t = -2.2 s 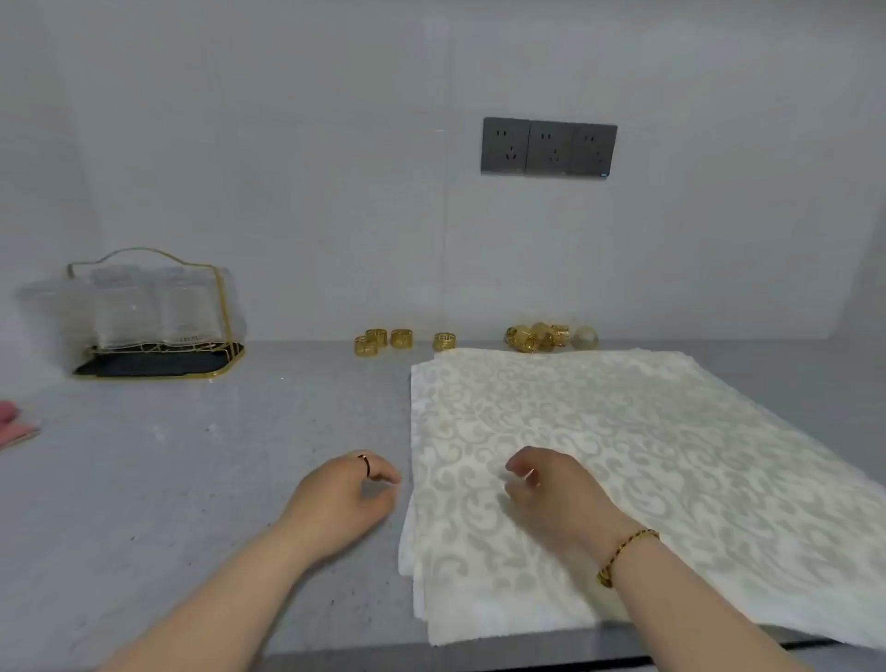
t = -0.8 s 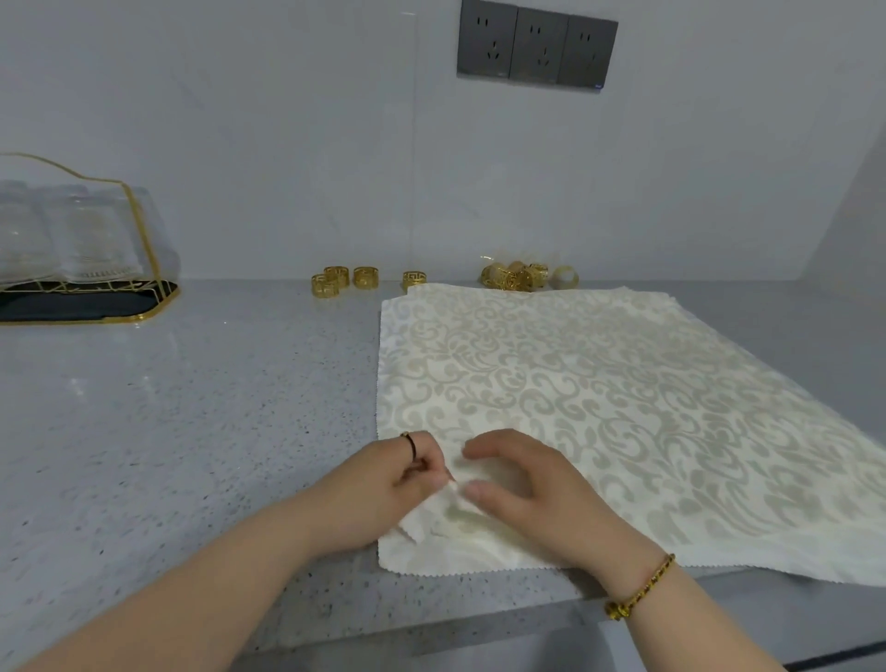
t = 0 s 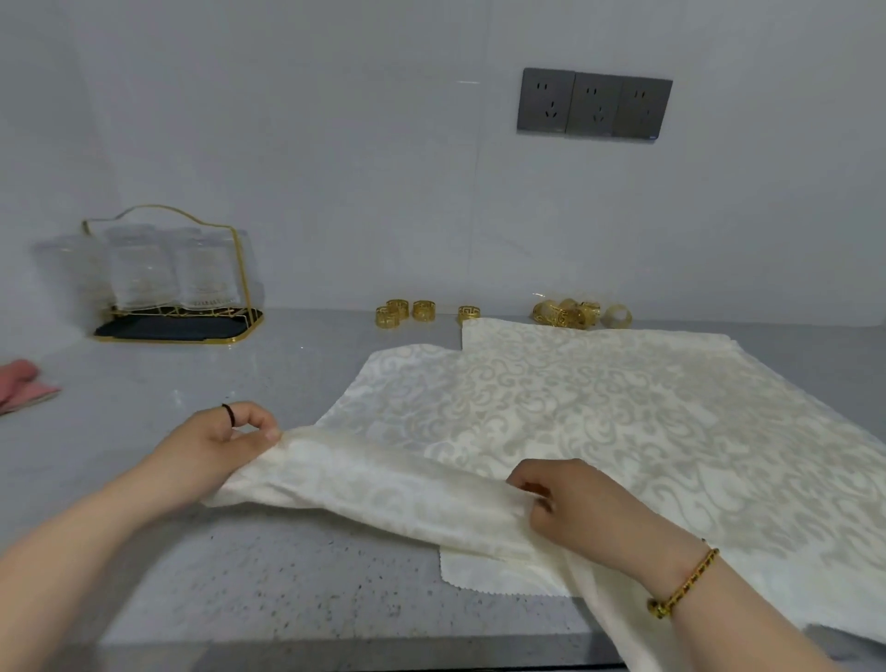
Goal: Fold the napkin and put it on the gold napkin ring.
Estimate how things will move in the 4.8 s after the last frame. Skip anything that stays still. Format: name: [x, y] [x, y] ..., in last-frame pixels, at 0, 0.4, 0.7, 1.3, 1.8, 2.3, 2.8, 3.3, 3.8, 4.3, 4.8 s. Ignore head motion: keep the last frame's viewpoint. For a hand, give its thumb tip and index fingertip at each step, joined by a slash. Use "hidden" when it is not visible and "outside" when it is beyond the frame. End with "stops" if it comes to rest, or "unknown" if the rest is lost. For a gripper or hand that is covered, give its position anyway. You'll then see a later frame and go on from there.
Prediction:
cream patterned napkin: [491, 450] [493, 456] [492, 453] [495, 443] [496, 441] [512, 447] [508, 428] [510, 429] [509, 430] [510, 431] [435, 442]
left hand: [296, 431]/[280, 450] [318, 394]/[310, 413] [335, 379]/[321, 378] [391, 440]/[392, 404] [395, 439]/[396, 405] [422, 461]/[421, 423] [416, 475]/[446, 436] [426, 460]/[439, 430] [420, 444]/[426, 432] [357, 396]/[344, 375] [267, 415]/[250, 402]
right hand: [529, 489]/[490, 490] [618, 515]/[633, 503] [621, 456]/[608, 467] [618, 491]/[608, 450] [674, 610]/[626, 539] [739, 447]/[762, 492] [705, 434]/[735, 432] [780, 452]/[792, 478] [753, 466]/[752, 482] [708, 440]/[716, 443] [625, 409]/[624, 412]

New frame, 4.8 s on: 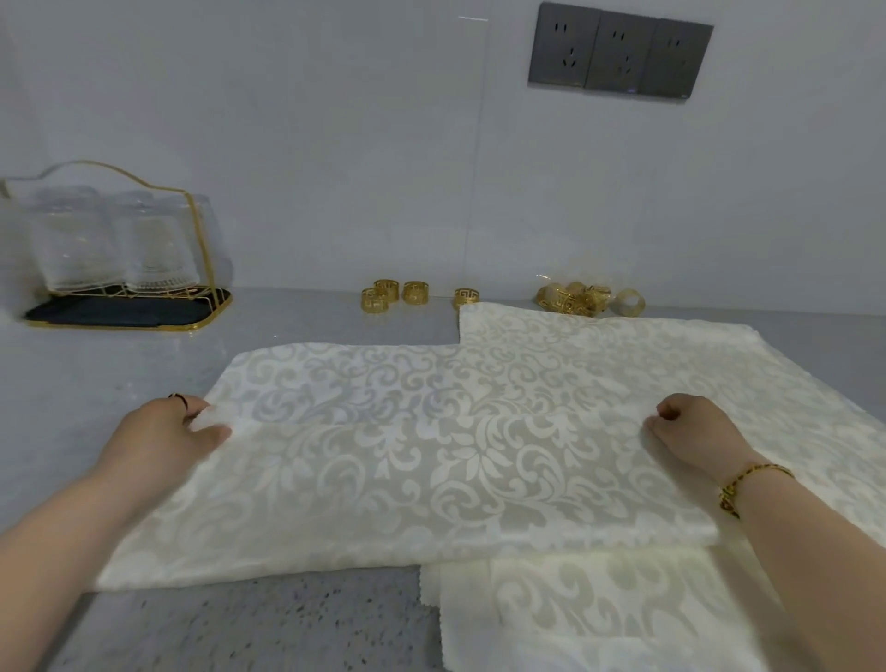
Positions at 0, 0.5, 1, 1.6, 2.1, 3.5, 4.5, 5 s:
cream patterned napkin: [429, 450] [417, 444] [378, 450] [385, 435] [402, 491] [426, 497] [421, 496] [409, 497]
left hand: [228, 427]/[207, 409] [340, 400]/[347, 375] [337, 417]/[362, 387] [352, 430]/[360, 397] [315, 552]/[324, 441] [359, 444]/[355, 393] [257, 447]/[242, 409] [188, 438]/[168, 446]
right hand: [652, 419]/[651, 422] [591, 368]/[597, 356] [492, 344]/[481, 329] [514, 311]/[514, 307] [555, 500]/[555, 496] [572, 548]/[552, 553] [477, 448]/[497, 407] [351, 579]/[340, 554]

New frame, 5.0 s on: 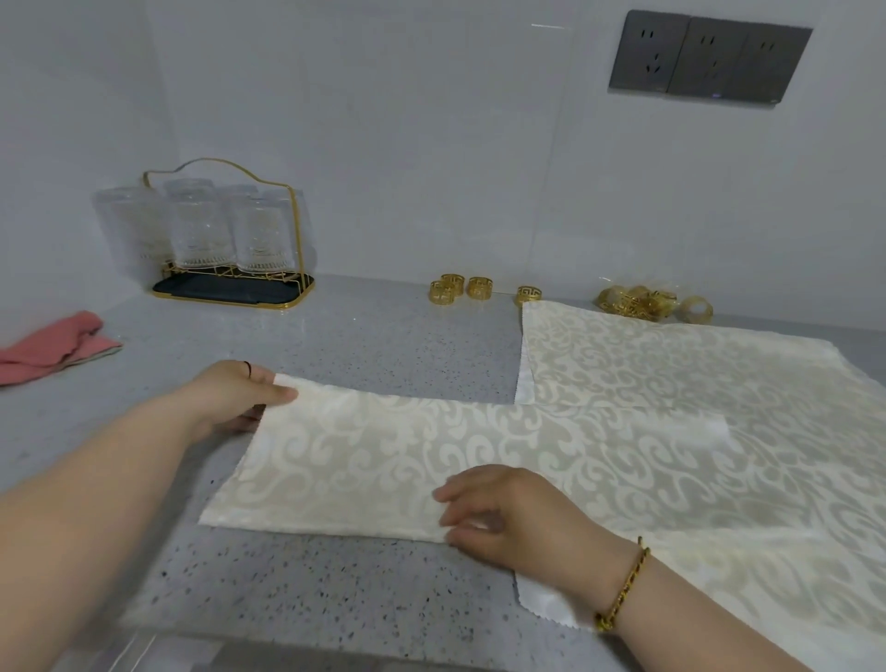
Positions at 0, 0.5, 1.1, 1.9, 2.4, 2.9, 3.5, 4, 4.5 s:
cream patterned napkin: [485, 464] [479, 461] [510, 467] [623, 481] [630, 471] [604, 477] [535, 493] [556, 484] [564, 481]
left hand: [299, 396]/[286, 400] [260, 417]/[251, 437] [507, 369]/[543, 399] [577, 533]/[571, 448] [576, 542]/[563, 439] [564, 549]/[560, 557] [419, 401]/[436, 397] [518, 458]/[501, 500] [604, 625]/[595, 637]
right hand: [437, 524]/[425, 504] [391, 510]/[385, 510] [507, 368]/[523, 384] [700, 468]/[739, 471] [552, 485]/[557, 441] [645, 417]/[638, 385] [603, 442]/[634, 456] [637, 473]/[675, 484] [659, 480]/[698, 488]

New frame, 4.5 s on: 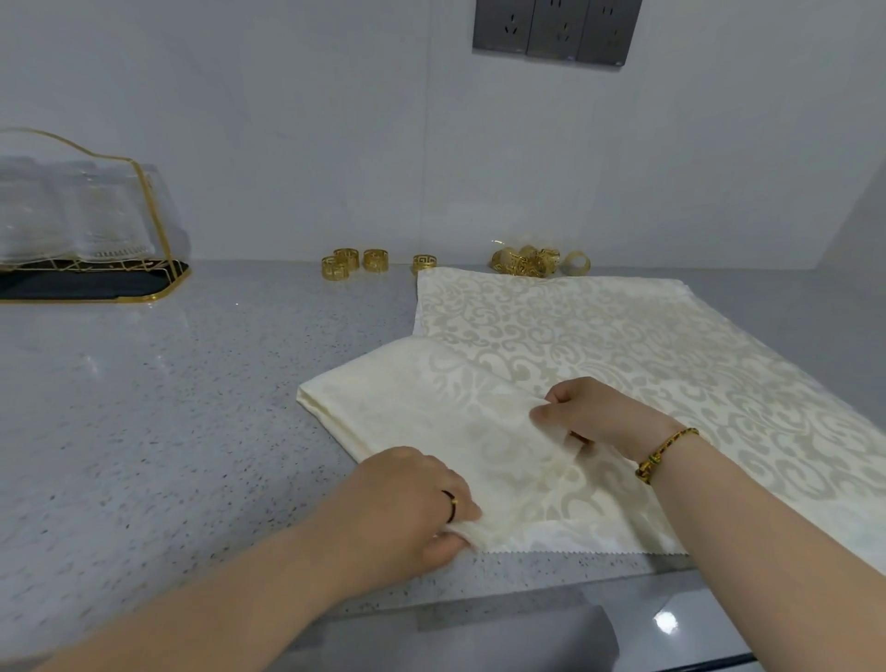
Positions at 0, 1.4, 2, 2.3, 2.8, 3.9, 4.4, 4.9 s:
cream patterned napkin: [440, 430] [404, 455] [388, 459] [389, 450] [389, 432] [389, 415] [392, 394] [382, 384]
left hand: [469, 548]/[469, 561] [357, 383]/[361, 382] [288, 639]/[332, 526] [329, 504]/[296, 546] [345, 486]/[329, 461] [315, 479]/[337, 440] [323, 381]/[316, 397] [327, 434]/[355, 373]
right hand: [530, 415]/[558, 416] [441, 409]/[440, 370] [466, 536]/[451, 506] [462, 499]/[460, 492] [470, 438]/[501, 461] [468, 440]/[457, 432] [443, 375]/[473, 377] [446, 417]/[436, 379]

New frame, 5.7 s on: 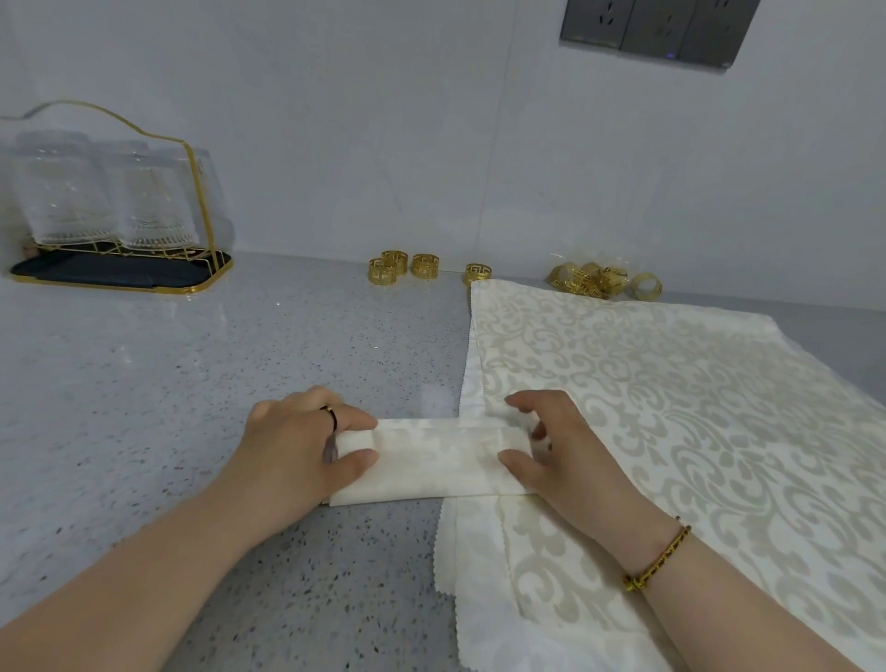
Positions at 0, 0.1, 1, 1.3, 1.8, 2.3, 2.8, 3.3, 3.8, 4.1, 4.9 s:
cream patterned napkin: [433, 460] [434, 460] [431, 439] [437, 440] [436, 438] [446, 430] [405, 423] [312, 370] [311, 367] [312, 365] [365, 386]
gold Greek-key napkin ring: [478, 273] [478, 273] [478, 273] [478, 273] [478, 273] [478, 273] [478, 273] [478, 273] [470, 268] [471, 262] [451, 351]
left hand: [382, 451]/[395, 424] [386, 450]/[401, 443] [393, 391]/[412, 377] [475, 473]/[491, 423] [486, 448]/[486, 433] [494, 445]/[493, 380] [459, 408]/[439, 394] [367, 342]/[353, 324] [361, 358]/[348, 353] [359, 352]/[346, 351] [414, 371]/[402, 376]
right hand: [496, 443]/[491, 403] [499, 457]/[477, 444] [478, 398]/[483, 411] [481, 425]/[494, 409] [489, 441]/[495, 438] [488, 436]/[488, 426] [509, 395]/[503, 385] [488, 314]/[484, 327] [474, 274]/[479, 265] [485, 273]/[472, 272] [441, 367]/[458, 370]

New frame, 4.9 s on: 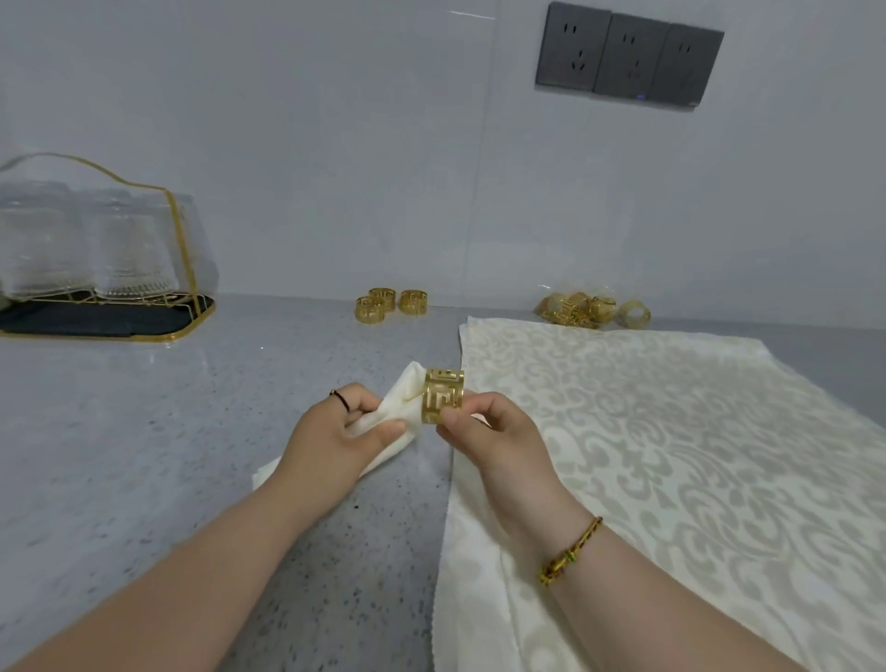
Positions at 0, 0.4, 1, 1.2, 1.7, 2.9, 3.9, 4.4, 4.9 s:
cream patterned napkin: [353, 436] [378, 450] [381, 455] [385, 457] [374, 454] [436, 460] [424, 468] [444, 466] [428, 462]
gold Greek-key napkin ring: [443, 395] [441, 418] [444, 423] [448, 445] [421, 440] [415, 462] [450, 471] [448, 467] [441, 464]
left hand: [405, 417]/[392, 423] [434, 458]/[429, 455] [440, 447]/[450, 457] [445, 475]/[435, 444] [460, 476]/[452, 435] [429, 497]/[414, 465] [422, 508]/[417, 407] [368, 510]/[364, 417] [348, 489]/[352, 449]
right hand: [433, 412]/[451, 415] [441, 443]/[442, 391] [453, 410]/[442, 422] [443, 445]/[446, 445] [434, 429]/[437, 433] [435, 494]/[429, 429] [438, 504]/[430, 401] [514, 514]/[489, 425] [432, 482]/[431, 425]

